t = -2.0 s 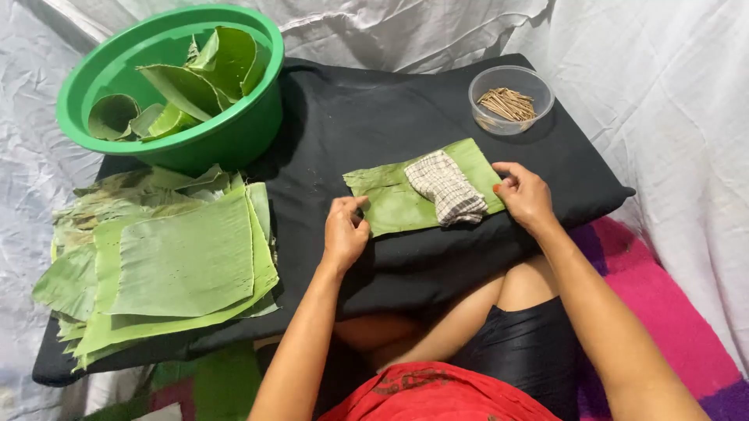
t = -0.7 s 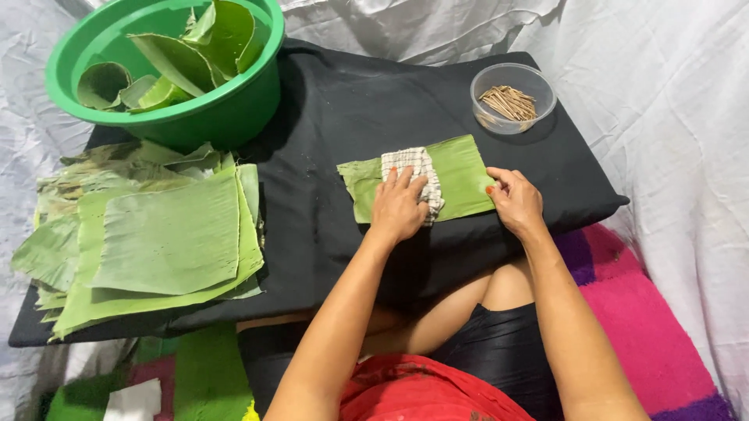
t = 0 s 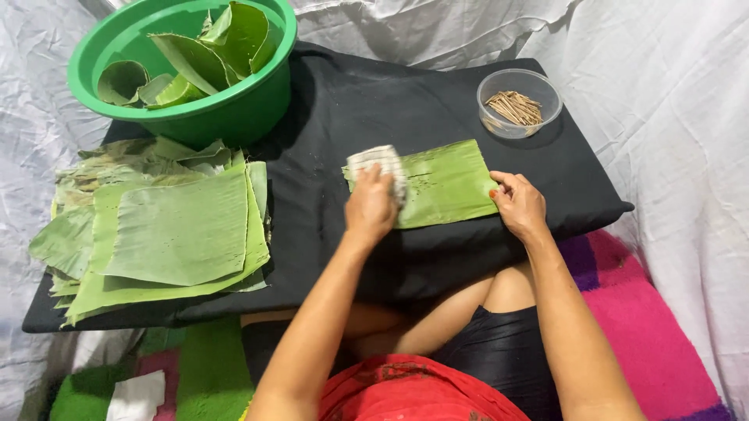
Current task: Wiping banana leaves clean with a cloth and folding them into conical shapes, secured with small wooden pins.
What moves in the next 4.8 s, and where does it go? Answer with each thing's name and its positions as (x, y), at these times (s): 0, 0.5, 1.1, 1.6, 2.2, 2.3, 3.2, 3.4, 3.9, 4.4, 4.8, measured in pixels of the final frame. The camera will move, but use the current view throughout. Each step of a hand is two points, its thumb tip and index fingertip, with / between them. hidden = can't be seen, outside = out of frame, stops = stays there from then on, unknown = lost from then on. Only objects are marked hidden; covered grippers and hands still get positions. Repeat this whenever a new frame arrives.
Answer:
green banana leaf piece: (424, 185) (416, 187) (425, 185) (404, 187) (400, 189) (445, 181) (414, 189) (408, 188) (421, 188) (450, 182) (453, 183)
white checkered cloth: (377, 174) (462, 173) (388, 183) (441, 166) (430, 174) (415, 177) (455, 174) (442, 177) (368, 186) (420, 180) (420, 191)
left hand: (386, 201)/(390, 180) (463, 205)/(473, 183) (388, 212)/(400, 189) (438, 199)/(452, 174) (432, 202)/(441, 190) (417, 205)/(425, 192) (455, 202)/(465, 188) (442, 206)/(452, 189) (368, 215)/(379, 195) (422, 209)/(432, 187) (394, 201)/(391, 170)

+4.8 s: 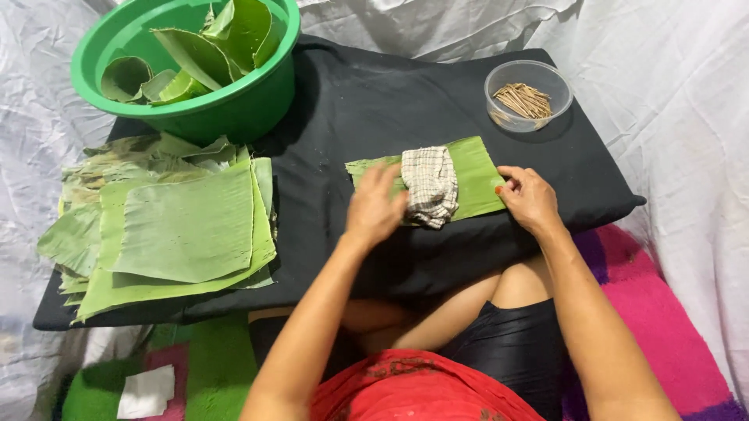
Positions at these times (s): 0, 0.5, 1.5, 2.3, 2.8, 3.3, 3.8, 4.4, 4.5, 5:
green banana leaf piece: (462, 178) (397, 188) (425, 185) (428, 185) (416, 191) (426, 187) (410, 196) (434, 175) (421, 182) (457, 176)
white checkered cloth: (429, 186) (427, 174) (544, 170) (523, 161) (439, 164) (474, 158) (415, 166) (403, 198) (441, 193) (392, 162)
left hand: (403, 196)/(400, 165) (365, 200)/(367, 183) (356, 194)/(342, 164) (355, 191)/(362, 176) (366, 200)/(368, 184) stops
right hand: (499, 193)/(500, 173) (413, 205)/(416, 179) (471, 163)/(471, 151) (524, 183)/(520, 160) (442, 186)/(431, 172) (479, 181)/(469, 168) (431, 189)/(414, 182) (425, 219)/(409, 218) (465, 216)/(448, 210) (409, 183)/(391, 174)

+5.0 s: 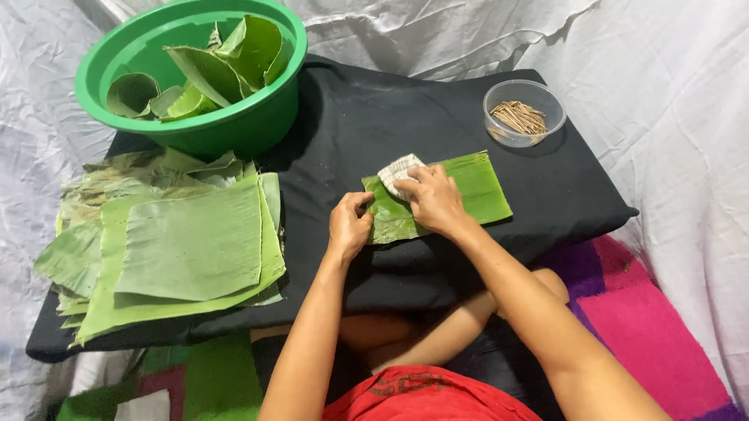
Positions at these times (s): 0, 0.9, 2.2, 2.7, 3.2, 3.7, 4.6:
green banana leaf piece: (462, 189) (429, 198) (434, 170) (423, 190) (420, 198) (420, 198) (418, 189)
white checkered cloth: (403, 177) (547, 183) stops
left hand: (372, 216)/(373, 195) (367, 211)/(371, 177) (367, 191)/(366, 183) (363, 204)/(364, 186) (375, 212)/(377, 206) (377, 213)/(377, 204) (374, 197)/(351, 177)
right hand: (415, 197)/(398, 188) (480, 179)/(481, 155) (494, 142)/(491, 128) (494, 213)/(489, 208) (467, 215)/(463, 208) (456, 198)/(464, 167) (437, 211)/(437, 187)

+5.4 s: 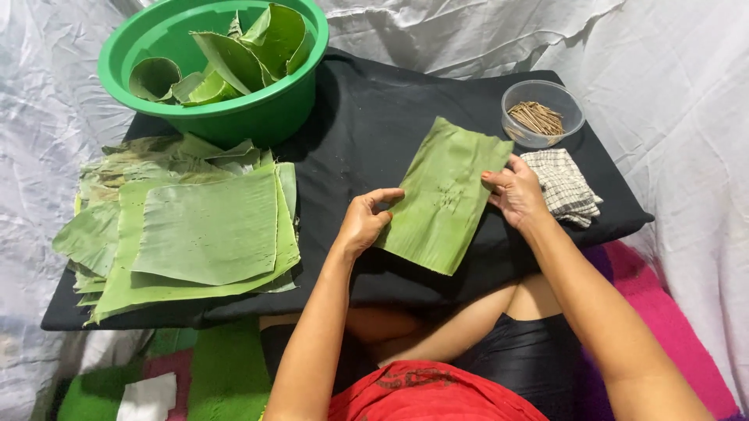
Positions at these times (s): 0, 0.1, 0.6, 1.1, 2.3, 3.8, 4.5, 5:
green banana leaf piece: (442, 196) (444, 199) (436, 217) (431, 225) (421, 227) (427, 215) stops
left hand: (389, 219)/(404, 193) (388, 219)/(402, 189) (400, 214)/(395, 189) (391, 212)/(403, 198) (399, 201)/(390, 185) (395, 205)/(400, 190) (401, 208)/(397, 189) (394, 204)/(395, 185)
right hand: (481, 175)/(497, 154) (482, 174)/(497, 154) (473, 179)/(478, 165) (487, 173)/(490, 160) (443, 193)/(443, 191) (450, 195)/(456, 180) (457, 188)/(453, 163) (454, 206)/(445, 196)

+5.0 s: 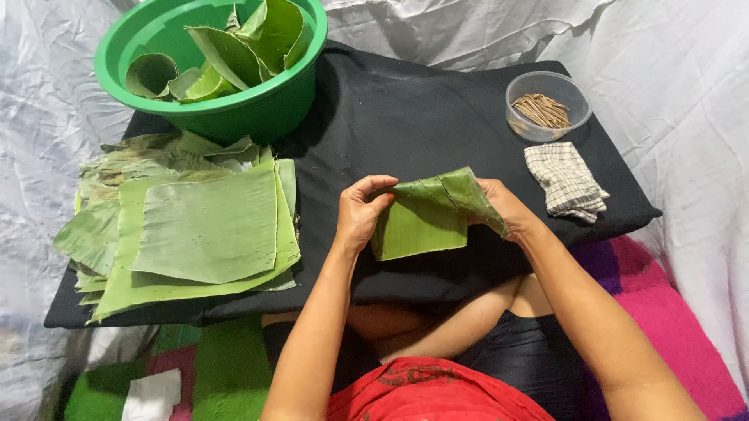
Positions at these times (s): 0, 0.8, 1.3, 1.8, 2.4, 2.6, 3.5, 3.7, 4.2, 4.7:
green banana leaf piece: (435, 208) (422, 188) (429, 189) (439, 176) (449, 141) (485, 121) (497, 149) (489, 152) (485, 133) (496, 132)
left hand: (396, 198)/(397, 179) (386, 187)/(382, 171) (394, 198)/(392, 178) (397, 194)/(393, 182) (414, 186)/(426, 147) (439, 162)/(471, 143) (484, 160)/(458, 101) (483, 152)/(476, 139) (480, 134)/(468, 137) (511, 148)/(501, 124)
right hand: (457, 200)/(449, 190) (464, 184)/(461, 167) (471, 165)/(470, 153) (473, 142)/(494, 120) (463, 143)/(482, 124) (485, 126)/(519, 111) (501, 158)/(497, 131) (489, 175)/(487, 146) (487, 177)/(517, 113) (499, 176)/(503, 156)

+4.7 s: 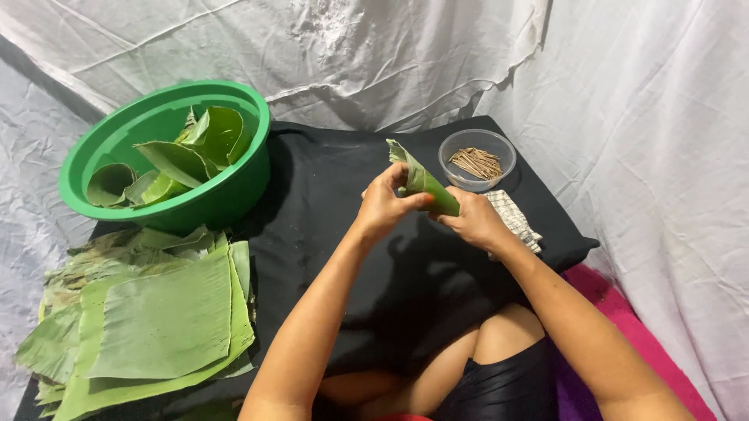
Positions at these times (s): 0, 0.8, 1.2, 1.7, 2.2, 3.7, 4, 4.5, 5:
green banana leaf piece: (424, 185) (433, 161) (438, 145) (437, 152) (440, 149) (433, 149) (433, 150) (442, 155) (448, 149)
left hand: (434, 200)/(422, 179) (432, 166)/(437, 149) (438, 141)/(449, 128) (431, 156)/(436, 145) (434, 156)/(437, 145) (441, 161)/(442, 137) (443, 163)/(444, 135) (437, 158)/(432, 135) (444, 159)/(439, 133)
right hand: (437, 222)/(438, 203) (473, 169)/(475, 155) (478, 151)/(476, 140) (464, 176)/(466, 174) (480, 160)/(477, 165) (451, 162)/(449, 159) (449, 164)/(448, 160) (451, 159)/(451, 155) (451, 154)/(454, 151)

